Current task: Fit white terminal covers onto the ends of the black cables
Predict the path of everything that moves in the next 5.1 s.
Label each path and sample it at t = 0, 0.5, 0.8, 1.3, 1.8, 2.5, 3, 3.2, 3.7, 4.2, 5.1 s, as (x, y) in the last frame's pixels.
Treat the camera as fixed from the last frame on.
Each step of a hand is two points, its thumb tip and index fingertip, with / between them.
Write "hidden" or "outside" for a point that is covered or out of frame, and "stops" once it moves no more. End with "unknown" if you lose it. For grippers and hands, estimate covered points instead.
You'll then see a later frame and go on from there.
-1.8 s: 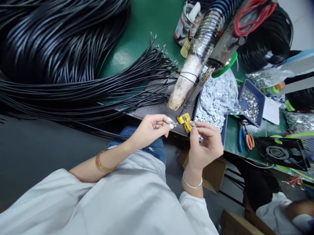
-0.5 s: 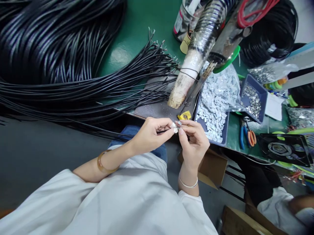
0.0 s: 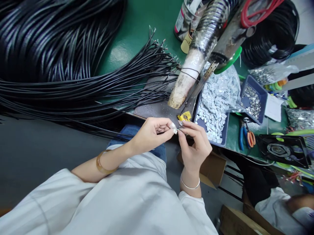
black cable: (162, 131) (163, 127) (163, 123) (166, 119) (166, 118) (165, 119) (166, 118) (165, 118) (166, 118) (162, 138) hidden
white terminal cover: (181, 123) (185, 128) (183, 122) (182, 118) (183, 117) (182, 120) (183, 116) (182, 117) (183, 118) (176, 141) hidden
left hand: (178, 133)/(173, 136) (177, 129)/(175, 131) (178, 124)/(176, 126) (178, 120)/(177, 122) (177, 119)/(178, 121) (177, 122)/(178, 123) (178, 119)/(176, 121) (177, 120)/(176, 123) (178, 120)/(178, 123) (169, 140)/(168, 144) (164, 125)/(162, 116)
right hand: (180, 133)/(179, 130) (183, 134)/(186, 132) (187, 130)/(187, 130) (181, 125)/(182, 125) (179, 124)/(181, 125) (201, 131)/(207, 128) (181, 125)/(183, 126) (182, 126)/(184, 127) (180, 125)/(181, 125) unknown

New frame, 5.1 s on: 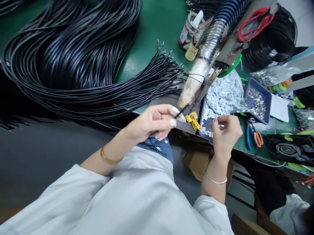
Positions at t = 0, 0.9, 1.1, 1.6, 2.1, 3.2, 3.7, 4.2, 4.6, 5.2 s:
black cable: (181, 112) (173, 128) (172, 128) (173, 125) (173, 124) (175, 124) (174, 123) (174, 119) (175, 117) (174, 116)
white terminal cover: hidden (187, 123) (188, 123) (197, 121) (191, 124) (188, 121) (192, 126) (190, 120) (190, 117) (190, 115)
left hand: (178, 120)/(175, 114) (188, 131)/(184, 129) (187, 131)/(183, 129) (188, 127)/(185, 130) (187, 125)/(184, 126) (188, 128)/(188, 128) (187, 126)/(187, 126) (186, 122)/(185, 125) (186, 118)/(186, 119) (184, 118)/(185, 119)
right hand: (216, 120)/(217, 124) (190, 128)/(188, 127) (190, 128)/(188, 127) (200, 129)/(198, 126) (197, 129)/(197, 129) (189, 127)/(190, 126) (191, 133)/(195, 130) (188, 127)/(190, 128) (189, 125)/(192, 125) (189, 122)/(191, 122)

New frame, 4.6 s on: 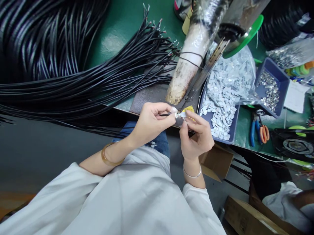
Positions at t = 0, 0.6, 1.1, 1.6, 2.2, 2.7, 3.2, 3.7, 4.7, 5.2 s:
black cable: (164, 114) (163, 113) (164, 114) (164, 114) (165, 115) (163, 117) (160, 127) (163, 116) (153, 136) hidden
white terminal cover: (183, 114) (183, 113) (183, 112) (182, 114) (183, 114) (181, 118) (180, 124) (183, 113) (172, 137) hidden
left hand: (177, 117)/(178, 117) (176, 116)/(177, 118) (176, 116)/(177, 119) (176, 117)/(176, 120) (175, 117)/(177, 119) (175, 121)/(176, 124) (174, 130)/(174, 132) (174, 120)/(179, 117) (160, 136)/(163, 136) (134, 90)/(139, 89)
right hand: (182, 124)/(184, 125) (182, 121)/(184, 121) (182, 122)/(184, 125) (180, 122)/(182, 125) (182, 119)/(183, 119) (183, 123)/(182, 125) (192, 133)/(195, 131) (183, 122)/(183, 121) (232, 137)/(246, 131) (212, 108)/(212, 111)

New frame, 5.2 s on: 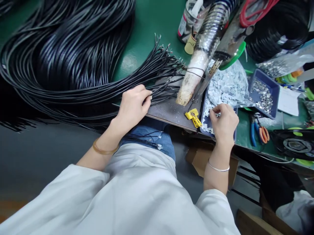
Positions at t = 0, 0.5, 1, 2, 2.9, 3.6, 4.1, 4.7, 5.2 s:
black cable: (149, 97) (129, 61) (175, 123) (173, 124) (171, 124) (172, 121) (172, 120) (174, 116) (175, 113)
white terminal cover: hidden hidden (202, 121) (187, 120) (193, 117) (197, 117) (189, 122) (189, 116) (191, 111)
left hand: (149, 96)/(153, 95) (141, 81)/(141, 72) (189, 127)/(187, 127) (188, 127)/(184, 132) (186, 128)/(185, 127) (187, 124)/(184, 127) (185, 122)/(182, 122) (189, 119)/(188, 120) (187, 114)/(187, 116)
right hand: (213, 111)/(213, 113) (223, 117)/(224, 120) (205, 126)/(204, 127) (190, 125)/(187, 124) (193, 123)/(192, 122) (201, 122)/(198, 125) (193, 126)/(196, 126) (189, 125)/(191, 125) (190, 121)/(191, 121)

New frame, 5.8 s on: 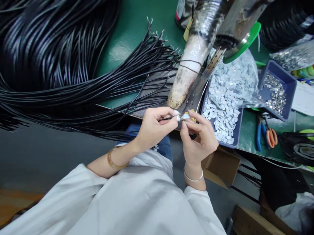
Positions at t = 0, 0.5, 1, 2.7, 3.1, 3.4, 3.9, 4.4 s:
black cable: (167, 118) (166, 121) (166, 120) (165, 121) (163, 145) hidden hidden hidden
black cable: hidden hidden hidden hidden hidden (139, 89) (166, 129) (163, 126)
white terminal cover: (186, 116) (185, 120) (184, 119) (183, 120) (179, 153) hidden hidden hidden
left hand: (180, 119)/(180, 121) (179, 122)/(178, 126) (178, 122)/(178, 125) (177, 122)/(179, 125) (174, 147)/(176, 144) (146, 89)/(145, 88) (168, 135)/(170, 131) (181, 132)/(178, 132)
right hand: (183, 125)/(184, 124) (184, 127)/(185, 127) (183, 125)/(184, 125) (187, 130)/(189, 129) (234, 138)/(243, 131) (207, 125)/(208, 128) (207, 123)/(210, 127) (183, 129)/(182, 130)

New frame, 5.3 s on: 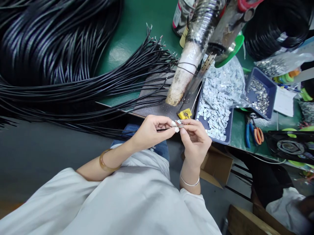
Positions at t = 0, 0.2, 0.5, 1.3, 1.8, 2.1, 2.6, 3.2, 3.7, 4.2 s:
black cable: (162, 129) (161, 131) (162, 126) (161, 121) (161, 120) (163, 117) (163, 115) (164, 116) (163, 118) (162, 126)
white terminal cover: (179, 122) (176, 123) (187, 122) (199, 120) (182, 119) (180, 115) (183, 112) (182, 113) (181, 115) (181, 121)
left hand: (178, 131)/(176, 133) (177, 137)/(176, 138) (178, 130)/(175, 131) (179, 122)/(175, 126) (178, 123)/(174, 123) (178, 117)/(174, 121) (175, 113)/(176, 118) (175, 115)/(174, 118) (174, 118)/(174, 121) (175, 127)/(175, 131)
right hand: (182, 129)/(180, 128) (177, 132)/(177, 134) (186, 130)/(187, 125) (202, 128)/(203, 126) (184, 126)/(187, 127) (179, 124)/(179, 125) (178, 121)/(178, 118) (177, 122)/(178, 123) (176, 125)/(178, 125) (179, 127)/(179, 127)

